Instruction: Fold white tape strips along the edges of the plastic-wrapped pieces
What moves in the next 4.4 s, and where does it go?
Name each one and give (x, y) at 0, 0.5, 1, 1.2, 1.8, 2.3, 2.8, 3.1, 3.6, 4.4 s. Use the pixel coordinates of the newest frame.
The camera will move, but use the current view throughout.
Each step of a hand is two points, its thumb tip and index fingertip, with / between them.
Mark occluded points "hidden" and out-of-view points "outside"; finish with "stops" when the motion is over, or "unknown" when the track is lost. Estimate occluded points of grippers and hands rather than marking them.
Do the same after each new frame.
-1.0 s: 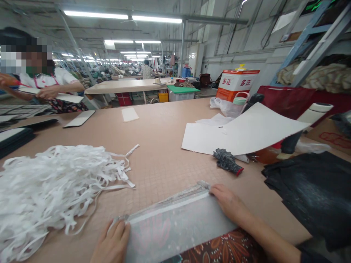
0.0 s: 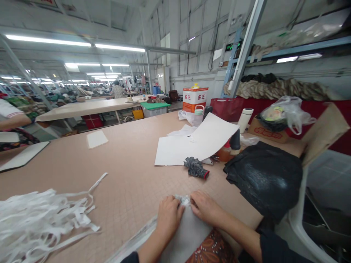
gray plastic-wrapped rectangular piece: (178, 236) (183, 233) (186, 232) (186, 231) (186, 232) (180, 235) (161, 250) (152, 259) outside outside
left hand: (182, 206)/(180, 207) (182, 206)/(185, 208) (181, 210)/(185, 203) (181, 210)/(185, 203) (181, 210)/(185, 203) (177, 211)/(181, 211) (148, 237)/(153, 240) (143, 243)/(146, 248) outside outside
right hand: (194, 205)/(193, 205) (189, 201)/(183, 195) (187, 198)/(187, 200) (187, 198)/(186, 200) (186, 196)/(183, 196) (187, 206)/(181, 208) (187, 215)/(183, 218) (170, 223)/(169, 226) (188, 213)/(185, 220) outside

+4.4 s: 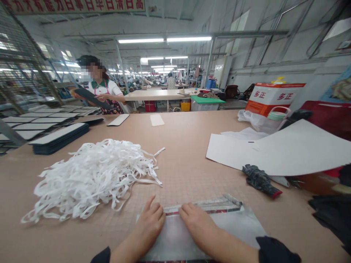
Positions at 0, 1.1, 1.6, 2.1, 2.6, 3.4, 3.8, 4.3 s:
gray plastic-wrapped rectangular piece: (189, 234) (198, 228) (192, 234) (191, 233) (188, 235) (188, 234) (187, 235) (194, 234)
left hand: (165, 217)/(164, 219) (148, 223)/(154, 220) (146, 222)/(148, 212) (149, 218)/(149, 215) (151, 220)/(153, 220) (150, 221)/(155, 217) (150, 221)/(156, 216) (154, 215)/(158, 212)
right hand: (189, 218)/(182, 218) (160, 225)/(157, 222) (170, 215)/(168, 215) (162, 213)/(153, 209) (156, 211)/(151, 215) (156, 208)/(152, 209) (156, 206)/(152, 208) (211, 218)/(206, 218)

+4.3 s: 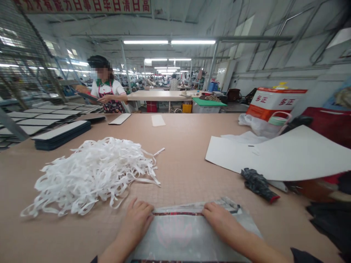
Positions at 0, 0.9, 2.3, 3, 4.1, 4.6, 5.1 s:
white tape strip: hidden hidden (149, 177) (198, 173) (199, 195) (184, 214) (181, 211)
left hand: (150, 214)/(154, 212) (184, 245)/(188, 244) (163, 220)/(164, 212) (127, 175)/(128, 165) (207, 196)/(199, 203) (169, 190)/(162, 196) (152, 200)/(149, 203)
right hand: (207, 219)/(202, 220) (210, 215)/(207, 216) (155, 179)/(150, 180) (218, 181)/(220, 186) (207, 204)/(206, 212) (197, 239)/(201, 245) (202, 224)/(208, 234)

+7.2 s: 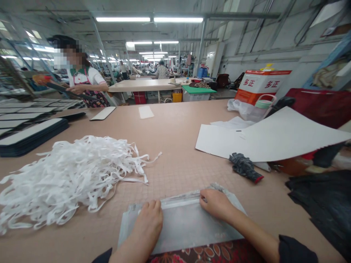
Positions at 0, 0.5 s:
left hand: (158, 215)/(163, 212) (171, 218)/(180, 207)

